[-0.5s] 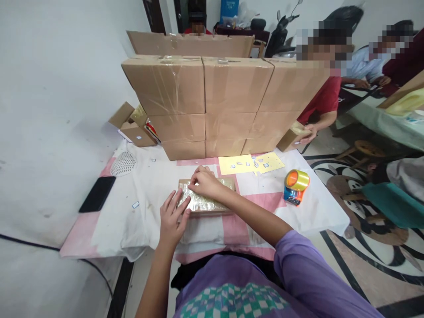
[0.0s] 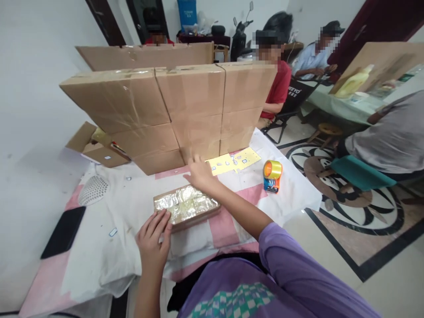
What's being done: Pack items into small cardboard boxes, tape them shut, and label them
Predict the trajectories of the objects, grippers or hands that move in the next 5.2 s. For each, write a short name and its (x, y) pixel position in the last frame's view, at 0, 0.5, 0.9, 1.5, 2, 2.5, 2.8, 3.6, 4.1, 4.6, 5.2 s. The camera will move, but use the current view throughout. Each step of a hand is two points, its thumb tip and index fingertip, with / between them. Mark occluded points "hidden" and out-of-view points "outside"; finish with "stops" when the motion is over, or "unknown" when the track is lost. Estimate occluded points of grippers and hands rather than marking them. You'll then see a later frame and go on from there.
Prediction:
small blue-edged label sticker: hidden (246, 161) (242, 159) (244, 184) (250, 191) (252, 196) (249, 192) (252, 182) (285, 182) (286, 191) (296, 188)
left hand: (169, 225)/(170, 214) (169, 224)/(170, 211) (169, 223)/(171, 211) (239, 181)/(237, 187) (244, 191)/(244, 198) (248, 191)/(246, 198) (247, 188)/(244, 196) (250, 181)/(242, 188) (255, 161)/(246, 162) (247, 164)/(242, 164) (270, 163)/(263, 165)
right hand: (185, 175)/(189, 167) (248, 163)/(249, 162) (244, 158)/(240, 159) (249, 183)/(249, 173) (254, 187)/(256, 181) (253, 191)/(258, 186) (254, 189)/(253, 192) (262, 183)/(262, 188) (289, 177)/(282, 180) (291, 192)/(285, 195) (302, 187)/(293, 188)

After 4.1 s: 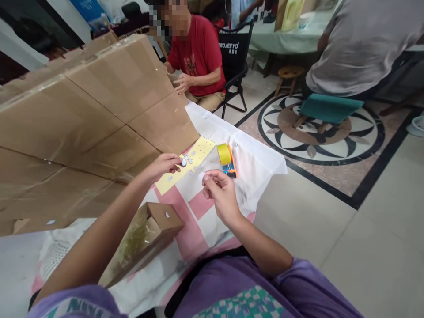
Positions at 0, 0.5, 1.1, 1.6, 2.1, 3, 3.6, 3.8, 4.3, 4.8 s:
small blue-edged label sticker: (204, 180) (215, 186) (218, 182) (189, 187) (173, 193) (185, 180) (193, 165) (192, 160) (188, 150) (197, 157)
small blue-edged label sticker: hidden hidden hidden hidden hidden (147, 190) (127, 210) (128, 211) (126, 220) (120, 232)
left hand: (187, 160)/(182, 163) (202, 156)/(198, 157) (205, 154)/(203, 157) (183, 185)/(183, 191) (166, 193)/(167, 190) (146, 189)/(148, 196) (128, 211)/(129, 211) (126, 213)/(128, 213) (122, 224)/(122, 224) (116, 235)/(117, 235)
right hand: (204, 174)/(205, 176) (218, 186)/(219, 189) (220, 180)/(220, 180) (185, 194)/(194, 185) (171, 198)/(170, 203) (186, 177)/(190, 184) (193, 163)/(199, 168) (193, 157)/(198, 163) (188, 151)/(191, 154) (194, 155)/(198, 152)

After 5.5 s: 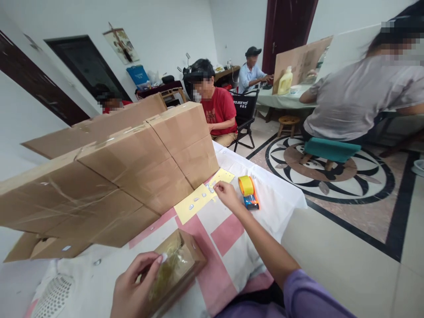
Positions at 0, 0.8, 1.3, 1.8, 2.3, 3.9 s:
small taped cardboard box: (174, 268) (174, 268) (170, 270) (175, 261) (172, 260) (171, 286)
small blue-edged label sticker: (163, 257) (199, 260) (208, 228) (193, 246) (191, 246) hidden
left hand: (163, 259)/(158, 261) (190, 259)/(197, 262) (138, 269)/(124, 274) (138, 269)/(124, 274) (138, 270)/(125, 274) (139, 277)/(133, 270)
right hand: (216, 188)/(213, 191) (198, 257)/(198, 257) (206, 228)/(204, 232) (195, 245)/(191, 248) (193, 244)/(189, 243) outside/(181, 242)

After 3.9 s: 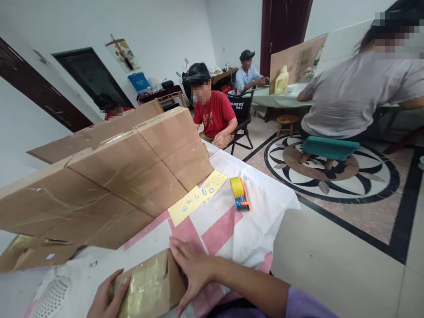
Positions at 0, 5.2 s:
small taped cardboard box: (36, 255) (145, 262)
left hand: (127, 277)/(123, 271) (74, 262)/(67, 256)
right hand: outside/(168, 243) (167, 279)/(167, 229)

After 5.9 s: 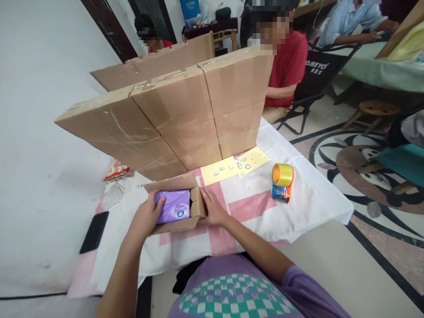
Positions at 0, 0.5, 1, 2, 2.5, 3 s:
tape dispenser with yellow tape roll: (282, 182) (282, 182) (282, 182) (282, 182) (282, 185) (267, 209)
small taped cardboard box: (176, 207) (176, 204) (179, 202) (188, 208) (186, 210) (184, 213)
purple tissue pack: (173, 206) (176, 204) (181, 203) hidden hidden hidden
left hand: (162, 196)/(159, 192) (181, 206)/(178, 194) (160, 200)/(159, 191) (172, 210)/(174, 200) unknown
right hand: (195, 225)/(200, 188) (195, 224)/(200, 188) (199, 223)/(204, 188) (212, 204)/(208, 194) (284, 174)/(282, 175) (284, 205)/(272, 196)

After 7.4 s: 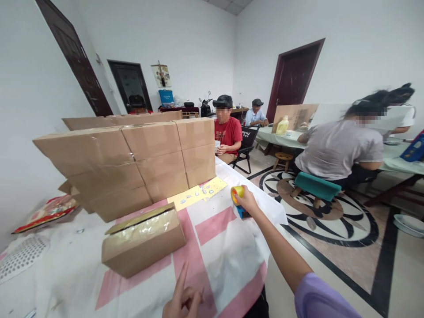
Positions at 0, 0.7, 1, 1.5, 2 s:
right hand: (236, 194)/(241, 186) (178, 253)/(180, 255) (182, 216)/(186, 220) (161, 210)/(163, 211) (162, 213)/(165, 213)

